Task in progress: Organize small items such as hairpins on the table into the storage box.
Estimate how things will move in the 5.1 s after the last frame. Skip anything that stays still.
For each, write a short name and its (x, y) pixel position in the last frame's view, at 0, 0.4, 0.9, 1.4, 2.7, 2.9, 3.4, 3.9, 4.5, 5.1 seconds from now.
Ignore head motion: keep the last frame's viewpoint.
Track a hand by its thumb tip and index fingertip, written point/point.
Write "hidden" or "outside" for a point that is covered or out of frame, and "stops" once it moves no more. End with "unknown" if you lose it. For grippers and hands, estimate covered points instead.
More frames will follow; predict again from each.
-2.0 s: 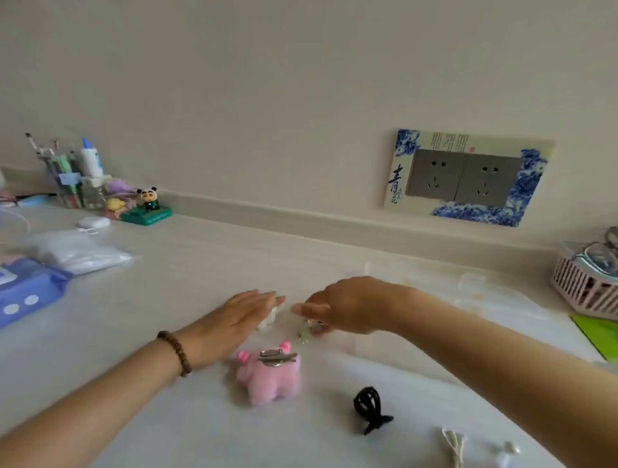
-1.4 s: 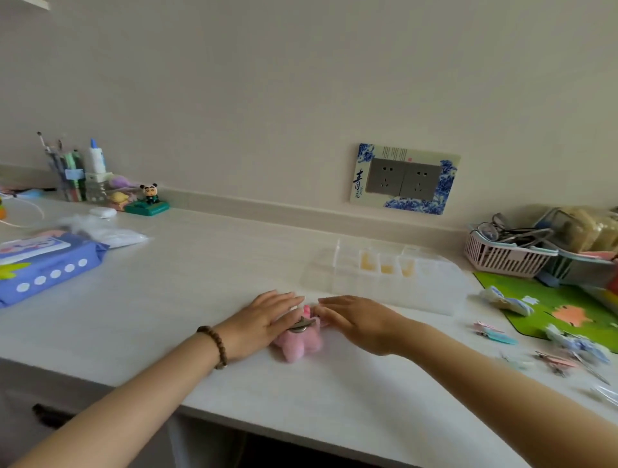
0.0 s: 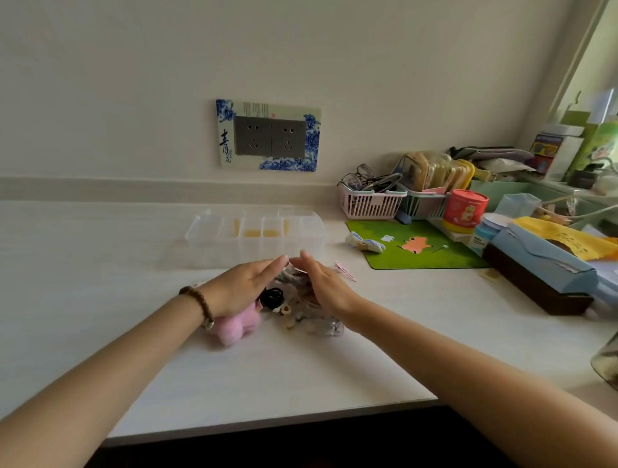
black claw clip: (271, 298) (271, 297) (267, 308) (264, 313) stops
blue and white fabric bow clip: (365, 243) (354, 240) (286, 279) (302, 286) (312, 240) (312, 244) hidden hidden (317, 256) (317, 256)
blue and white fabric bow clip: (297, 278) (305, 280) (277, 291) (274, 283) (274, 283) (274, 283) (274, 283) (268, 280) (317, 224) (312, 235)
clear and blue long hair clip: (323, 328) (323, 328) (309, 334) (298, 340) stops
left hand: (288, 255)/(296, 260) (256, 273)/(266, 263) (257, 304)/(260, 269) (241, 239)/(251, 226) (249, 242)/(262, 230) stops
right hand: (300, 252)/(286, 260) (358, 233)/(355, 240) (294, 272)/(287, 265) (279, 263)/(284, 267) (308, 208)/(307, 214) (317, 207)/(306, 232) (272, 259)/(273, 259) (268, 275)/(279, 274) (311, 211)/(314, 208) (307, 220)/(312, 245)

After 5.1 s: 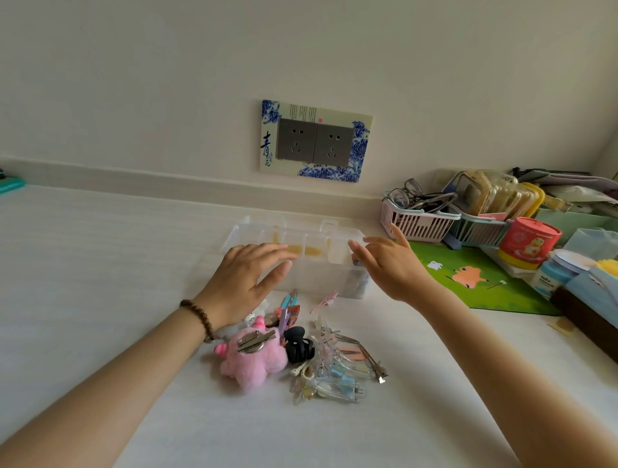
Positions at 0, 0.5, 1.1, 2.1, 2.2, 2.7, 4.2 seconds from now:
long metal hair clip: (368, 357) (368, 357) (368, 357) (368, 357) (366, 357) (362, 350) (340, 251)
left hand: (288, 262)/(301, 253) (292, 270)/(305, 248) (276, 258)/(291, 251) (296, 269)/(308, 257) (302, 278)/(317, 263) (299, 275)/(313, 269) (292, 269)/(309, 259)
right hand: (353, 242)/(353, 268) (333, 278)/(327, 274) (333, 295)/(325, 285) (374, 352)/(373, 345) (378, 375)/(381, 357) (377, 352)/(384, 358) (332, 231)/(340, 238)

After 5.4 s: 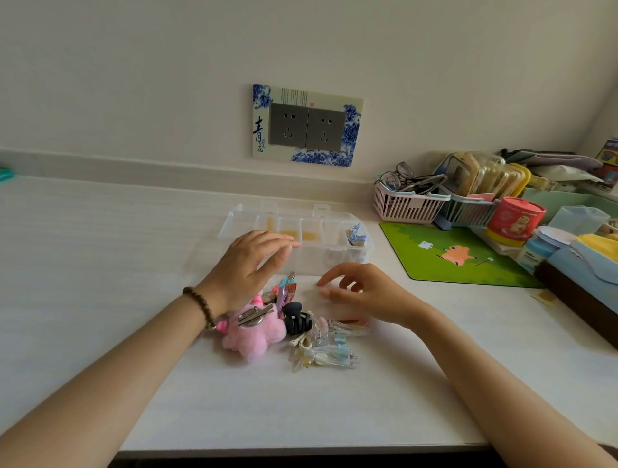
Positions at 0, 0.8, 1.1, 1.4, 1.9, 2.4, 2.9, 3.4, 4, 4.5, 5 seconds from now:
clear star hair clip: (328, 307) (357, 279) (322, 215) hidden hidden hidden hidden hidden hidden hidden hidden
silver alligator hair clip: (321, 294) (321, 294) (321, 294) (321, 294) (317, 296) (336, 260) (333, 237) hidden hidden hidden hidden
clear claw clip: (322, 328) (322, 328) (322, 328) (322, 328) (322, 328) (322, 328) (322, 328) (321, 328) (330, 225) hidden hidden
right hand: (319, 291)/(317, 288) (339, 262)/(326, 255) (311, 195)/(302, 198) (308, 207)/(302, 209) (315, 294)/(308, 283) (323, 253)/(325, 247) (333, 219)/(335, 220) (313, 342)/(317, 316) (321, 231)/(329, 227) (327, 233)/(329, 230) (333, 337)/(327, 321)

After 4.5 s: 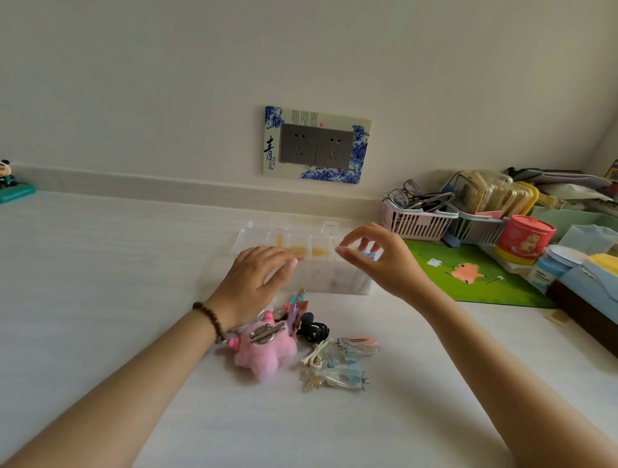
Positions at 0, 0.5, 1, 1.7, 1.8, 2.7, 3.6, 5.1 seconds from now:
translucent blue hair clip: (351, 350) (346, 351) (344, 279) hidden hidden hidden hidden hidden
clear and blue long hair clip: (346, 378) (346, 378) (346, 378) (346, 378) (346, 378) (360, 260) hidden hidden
left hand: (294, 259)/(309, 255) (294, 260)/(309, 255) (295, 260)/(309, 255) (294, 260)/(308, 254) (294, 260)/(308, 255) (295, 260)/(307, 255) (294, 261)/(308, 255) (272, 245)/(261, 219)
right hand: (337, 251)/(339, 247) (344, 356)/(337, 339) (346, 272)/(339, 261) (324, 248)/(320, 246) (328, 288)/(325, 289) (352, 261)/(360, 249) (324, 235)/(314, 238) (320, 270)/(316, 268)

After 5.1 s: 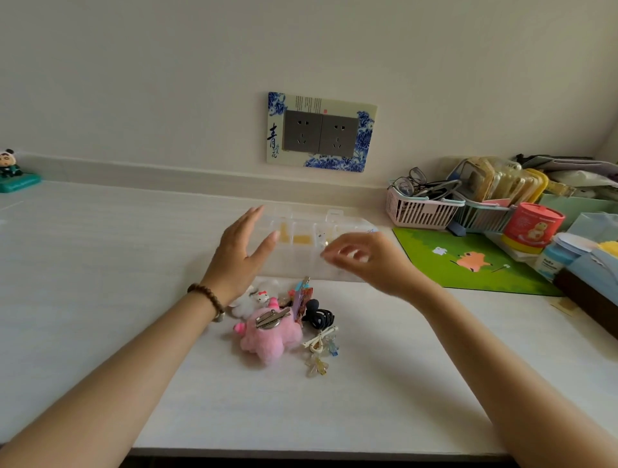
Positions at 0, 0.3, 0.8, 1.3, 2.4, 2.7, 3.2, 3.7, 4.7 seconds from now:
pink plush hair clip: (269, 333) (269, 333) (269, 333) (269, 333) (266, 313) (274, 213) (259, 229) (256, 248) (256, 248)
black claw clip: (322, 318) (318, 317) (329, 234) (296, 262) stops
white fluffy hair clip: hidden (265, 296) (265, 296) (265, 296) (265, 296) (265, 296) (265, 296) (265, 296) (290, 218)
left hand: (277, 232)/(266, 207) (275, 242)/(280, 233) (275, 248)/(280, 241) (274, 247)/(274, 219) (242, 228)/(252, 222) (235, 225)/(246, 215) (237, 223)/(247, 219) (246, 233)/(260, 224) (245, 235)/(256, 224)
right hand: (326, 257)/(321, 255) (311, 326)/(299, 306) (326, 236)/(328, 224) (301, 236)/(301, 231) (266, 330)/(260, 286) (266, 216)/(277, 192) (254, 199)/(260, 223) (263, 244)/(258, 248) (287, 208)/(296, 202)

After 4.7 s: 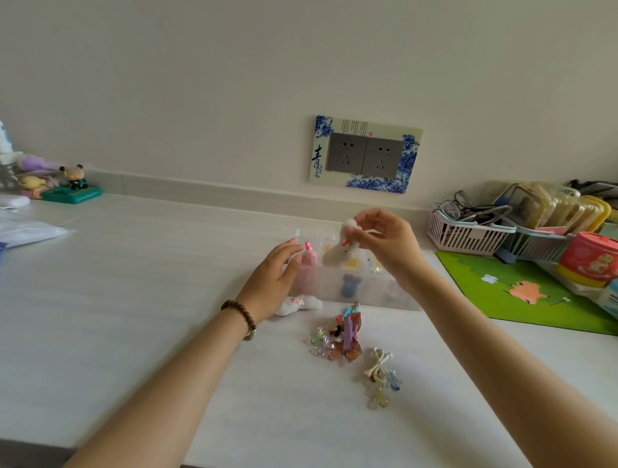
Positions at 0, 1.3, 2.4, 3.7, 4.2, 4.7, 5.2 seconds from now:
white fluffy hair clip: (299, 304) (305, 305) (332, 257) hidden hidden hidden hidden
reddish bow with purple clip: (348, 335) (348, 335) (348, 335) (343, 258) (333, 260) (322, 260) (335, 259)
left hand: (298, 256)/(307, 245) (300, 312)/(292, 302) (306, 257)/(310, 243) (312, 252)/(322, 243) (318, 257)/(324, 253) (311, 253)/(317, 248) (319, 258)/(335, 259)
right hand: (344, 231)/(352, 226) (333, 251)/(327, 258) (327, 236)/(328, 242) (344, 233)/(352, 234) (334, 228)/(330, 243) (332, 254)/(329, 269) (356, 326)/(342, 309)

